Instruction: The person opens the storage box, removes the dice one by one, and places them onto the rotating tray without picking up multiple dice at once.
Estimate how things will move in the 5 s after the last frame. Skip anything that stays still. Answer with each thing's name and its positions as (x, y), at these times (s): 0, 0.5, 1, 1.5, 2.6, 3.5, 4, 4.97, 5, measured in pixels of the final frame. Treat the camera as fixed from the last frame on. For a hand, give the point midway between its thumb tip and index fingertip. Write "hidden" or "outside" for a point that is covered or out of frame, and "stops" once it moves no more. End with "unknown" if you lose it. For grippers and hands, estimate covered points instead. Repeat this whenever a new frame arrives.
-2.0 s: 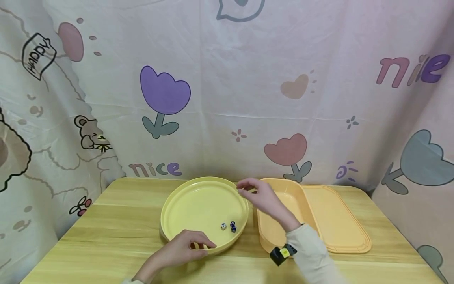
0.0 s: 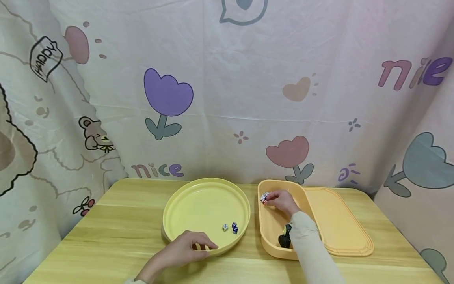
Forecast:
red die: (265, 203) (266, 202) (266, 202) (268, 197) (259, 193) (227, 219) (226, 224) (229, 239) (229, 239)
right hand: (263, 205) (263, 206) (264, 207) (264, 200) (255, 198) (221, 224) stops

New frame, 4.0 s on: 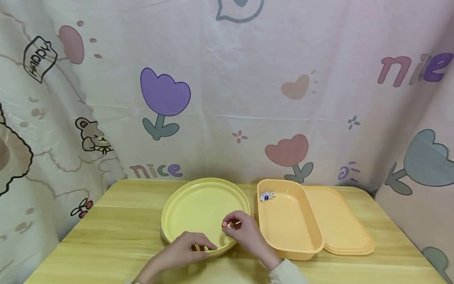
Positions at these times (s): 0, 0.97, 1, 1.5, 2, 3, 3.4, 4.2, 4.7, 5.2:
red die: (225, 224) (228, 240) stops
right hand: (220, 228) (218, 226) (219, 226) (218, 227) (217, 227) (258, 175) (268, 180) (271, 198) stops

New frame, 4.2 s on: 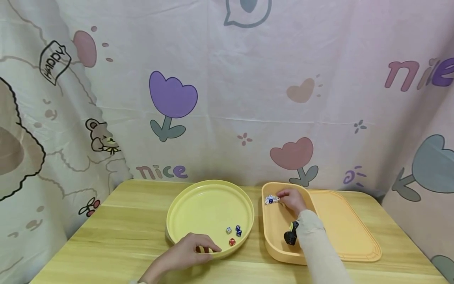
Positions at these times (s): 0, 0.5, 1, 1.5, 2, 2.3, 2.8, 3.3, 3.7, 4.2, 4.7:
white die: (277, 199) (277, 199) (281, 197) (268, 211) (268, 211) (267, 209) (268, 209) (270, 205) (272, 192) (267, 190) (252, 203)
right hand: (275, 201) (276, 203) (278, 200) (274, 202) (265, 211) (263, 213) (265, 213) (266, 210) (268, 196) (262, 193) (247, 206)

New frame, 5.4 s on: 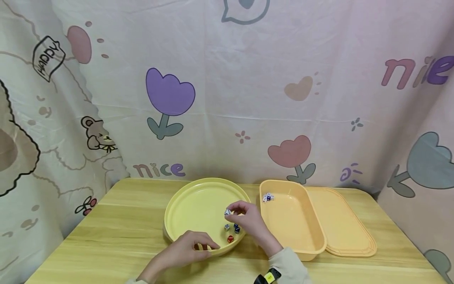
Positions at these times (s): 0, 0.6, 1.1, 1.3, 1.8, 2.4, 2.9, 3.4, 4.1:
right hand: (222, 216) (223, 218) (223, 215) (225, 213) (225, 212) (233, 191) (260, 175) (270, 190) (269, 200)

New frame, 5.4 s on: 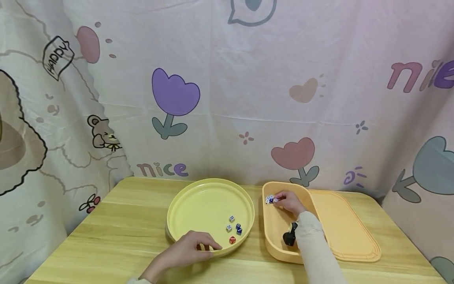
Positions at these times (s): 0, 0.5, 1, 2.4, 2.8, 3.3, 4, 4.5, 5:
white die: (275, 200) (273, 198) (271, 182) (230, 218) (230, 221) (228, 233) stops
right hand: (271, 204) (271, 202) (265, 187) (224, 221) (223, 225) (222, 222) (224, 218) (252, 186) (268, 192)

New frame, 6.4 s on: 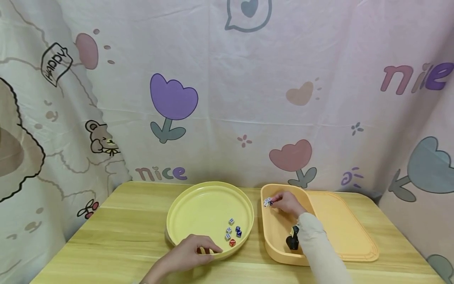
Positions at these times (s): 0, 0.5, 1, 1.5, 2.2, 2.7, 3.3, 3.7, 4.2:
blue die: (271, 203) (268, 199) (263, 200) (249, 214) (237, 220) (234, 234) stops
right hand: (269, 207) (265, 203) (260, 204) (244, 217) (232, 223) (232, 220) (231, 221) (236, 215) (257, 189)

